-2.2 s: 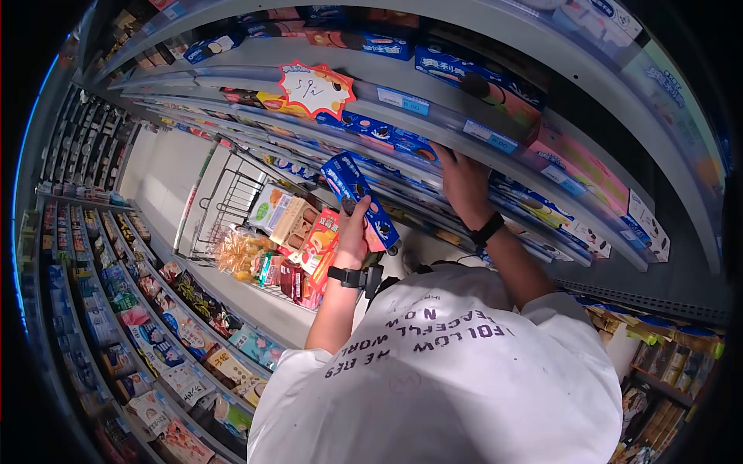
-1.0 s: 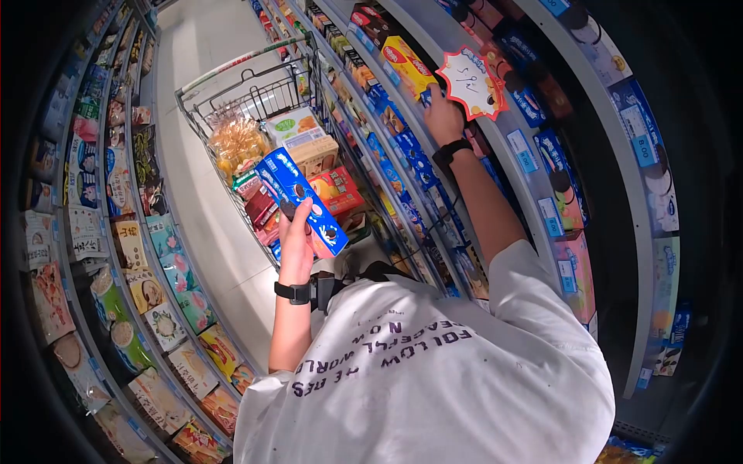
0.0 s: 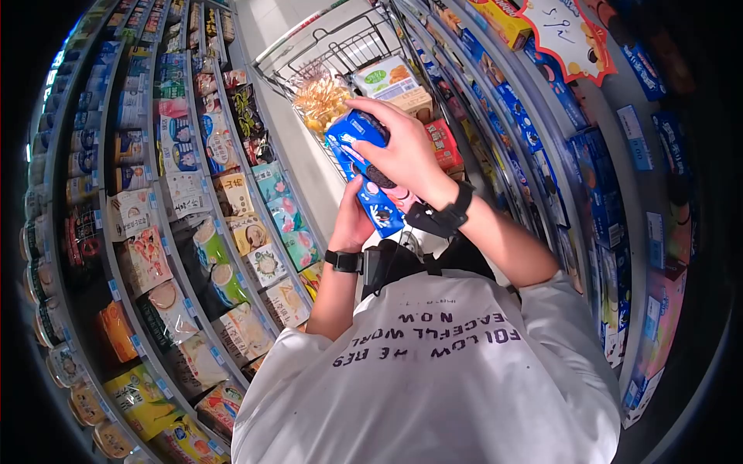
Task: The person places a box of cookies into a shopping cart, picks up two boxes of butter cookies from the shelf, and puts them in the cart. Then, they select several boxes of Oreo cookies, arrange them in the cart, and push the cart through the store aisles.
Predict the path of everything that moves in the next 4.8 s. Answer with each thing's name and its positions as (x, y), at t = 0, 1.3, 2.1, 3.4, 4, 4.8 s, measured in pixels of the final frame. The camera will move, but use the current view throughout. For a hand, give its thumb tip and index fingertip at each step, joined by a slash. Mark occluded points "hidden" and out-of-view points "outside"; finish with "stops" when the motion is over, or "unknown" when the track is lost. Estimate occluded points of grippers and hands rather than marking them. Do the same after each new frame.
blue and pink strawberry Oreo box: (369, 197) (285, 165) (341, 123) (269, 76) (255, 86) (254, 87)
blue and pink strawberry Oreo box: (377, 160) (309, 177) (374, 150) (286, 115) (267, 114) (285, 126)
left hand: (357, 177)/(379, 168) (283, 174)/(291, 157) (335, 123)/(349, 117) (257, 72)/(278, 70) (244, 97)/(265, 81) (242, 91)/(267, 73)
right hand: (360, 145)/(353, 103) (295, 219)/(331, 177) (366, 154)/(384, 145) (286, 131)/(291, 112) (253, 126)/(281, 111) (278, 124)/(296, 117)

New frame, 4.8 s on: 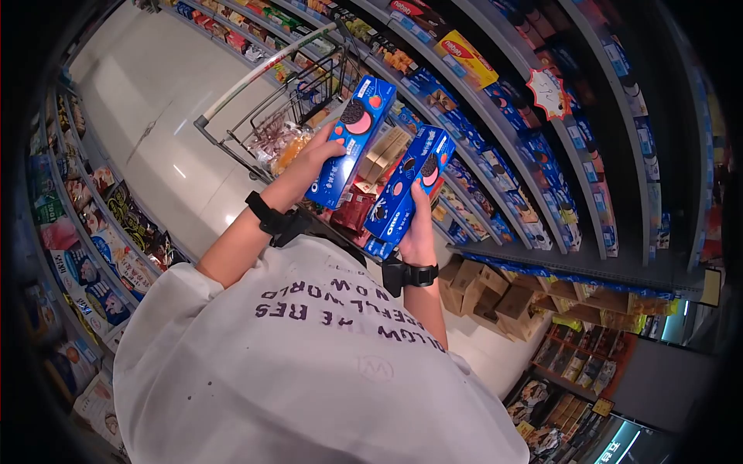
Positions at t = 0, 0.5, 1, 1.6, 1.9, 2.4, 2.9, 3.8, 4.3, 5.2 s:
blue and pink strawberry Oreo box: (352, 142) (359, 148) (358, 153) (352, 169) (367, 181) (404, 204) (416, 227) (402, 252) (424, 259) (344, 246)
blue and pink strawberry Oreo box: (409, 186) (412, 185) (398, 185) (405, 216) (415, 226) (449, 247) (464, 272) (450, 262) (440, 269) (351, 254)
left hand: (350, 146)/(353, 123) (367, 159)/(364, 134) (360, 160)/(368, 144) (359, 156)/(363, 163) (375, 172)/(381, 169) (425, 208)/(429, 199) (433, 231)/(438, 230) (427, 266)/(425, 250) (446, 299)/(445, 274) (352, 266)/(342, 242)
right hand: (414, 183)/(406, 174) (426, 189)/(413, 175) (417, 193)/(414, 178) (428, 207)/(409, 199) (440, 218)/(420, 207) (481, 258)/(468, 247) (501, 294)/(489, 279) (475, 294)/(489, 269) (450, 311)/(470, 279) (378, 241)/(366, 228)

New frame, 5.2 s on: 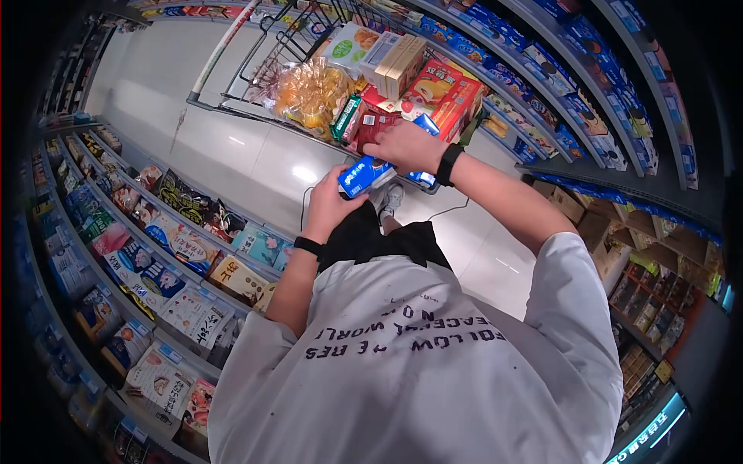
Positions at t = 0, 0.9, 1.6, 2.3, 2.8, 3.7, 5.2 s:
blue and pink strawberry Oreo box: (365, 175) (365, 114) (359, 111) (353, 103) (359, 111) stops
blue and pink strawberry Oreo box: (378, 182) (380, 119) (370, 117) (371, 114) (379, 116) stops
left hand: (368, 196)/(352, 171) (348, 143)/(330, 135) (341, 132)/(330, 132) (352, 125)/(342, 117) (600, 56)/(587, 48) (587, 36)/(580, 31) (584, 4)/(571, 6)
right hand: (395, 162)/(376, 150) (352, 98)/(364, 102) (352, 105)/(378, 76) (448, 91)/(445, 89) (609, 107)/(613, 99) (614, 92)/(624, 91) (619, 94)/(625, 94)

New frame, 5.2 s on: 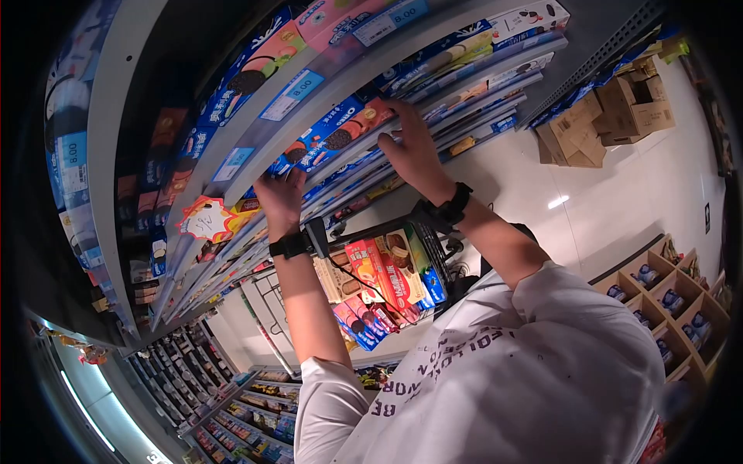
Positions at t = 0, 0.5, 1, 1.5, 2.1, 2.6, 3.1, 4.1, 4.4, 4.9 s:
blue and brown chocolate Oreo box: (316, 137) (313, 148) (286, 248) (345, 339) (359, 339) (346, 362) (324, 387) (411, 378) (408, 377) (441, 380)
blue and brown chocolate Oreo box: (344, 136) (341, 151) (322, 236) (365, 326) (381, 334) (365, 359) (365, 396) (440, 385) (435, 383) (462, 388)
left hand: (255, 164)/(271, 153) (255, 188)/(270, 173) (271, 296)/(278, 277) (358, 353)/(339, 352) (364, 347)/(361, 342) (349, 374)/(342, 362) (311, 396)/(309, 381) (365, 397)/(369, 374) (365, 394)/(369, 373) (408, 405)/(390, 377)
right hand: (384, 135)/(390, 104) (380, 133)/(386, 102) (336, 208)/(326, 179) (346, 299)/(342, 295) (367, 320)/(374, 303) (359, 354)/(352, 330) (362, 388)/(341, 357) (480, 361)/(468, 309) (469, 365)/(448, 316) (486, 356)/(467, 326)

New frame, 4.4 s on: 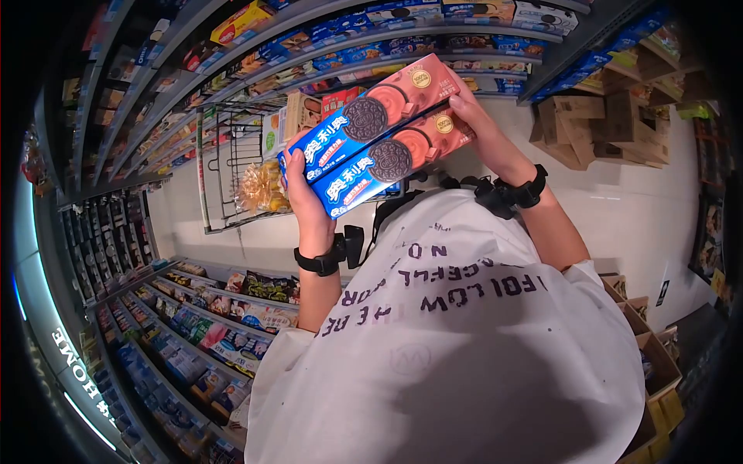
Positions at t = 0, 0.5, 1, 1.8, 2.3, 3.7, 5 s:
blue and brown chocolate Oreo box: (367, 117) (407, 131) (394, 147) (346, 180) (322, 178) (329, 192) (279, 206)
blue and brown chocolate Oreo box: (392, 159) (426, 177) (439, 168) (416, 177) (395, 135) (381, 164) (361, 155)
left hand: (295, 150)/(311, 133) (349, 164)/(339, 130) (374, 182)/(384, 157) (344, 208)/(358, 184) (305, 199)/(324, 177) (325, 208)/(336, 183) (264, 219)/(276, 188)
right hand: (455, 99)/(438, 65) (476, 103)/(453, 89) (428, 83)/(411, 84) (428, 184)/(404, 155) (389, 155)/(394, 114) (387, 154)/(371, 154) (362, 140)/(359, 146)

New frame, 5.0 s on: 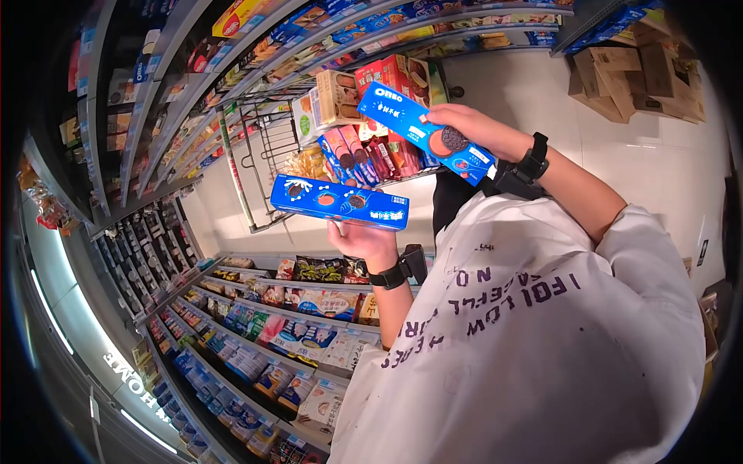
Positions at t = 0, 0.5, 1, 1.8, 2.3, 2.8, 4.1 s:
blue and brown chocolate Oreo box: (340, 203) (302, 223) (295, 206) (286, 224) (285, 229) (295, 262) (297, 235)
blue and brown chocolate Oreo box: (427, 133) (350, 183) (351, 192) (329, 204) (316, 208) (308, 232) (310, 214)
left hand: (326, 221)/(332, 182) (296, 237)/(299, 202) (289, 217)/(296, 185) (283, 234)/(282, 210) (307, 241)/(278, 219) (302, 258)/(267, 240) (274, 238)/(283, 218)
right hand: (429, 117)/(421, 123) (389, 201)/(354, 162) (350, 205)/(347, 176) (336, 208)/(330, 184) (327, 238)/(318, 187) (332, 242)/(293, 215) (292, 209)/(299, 203)

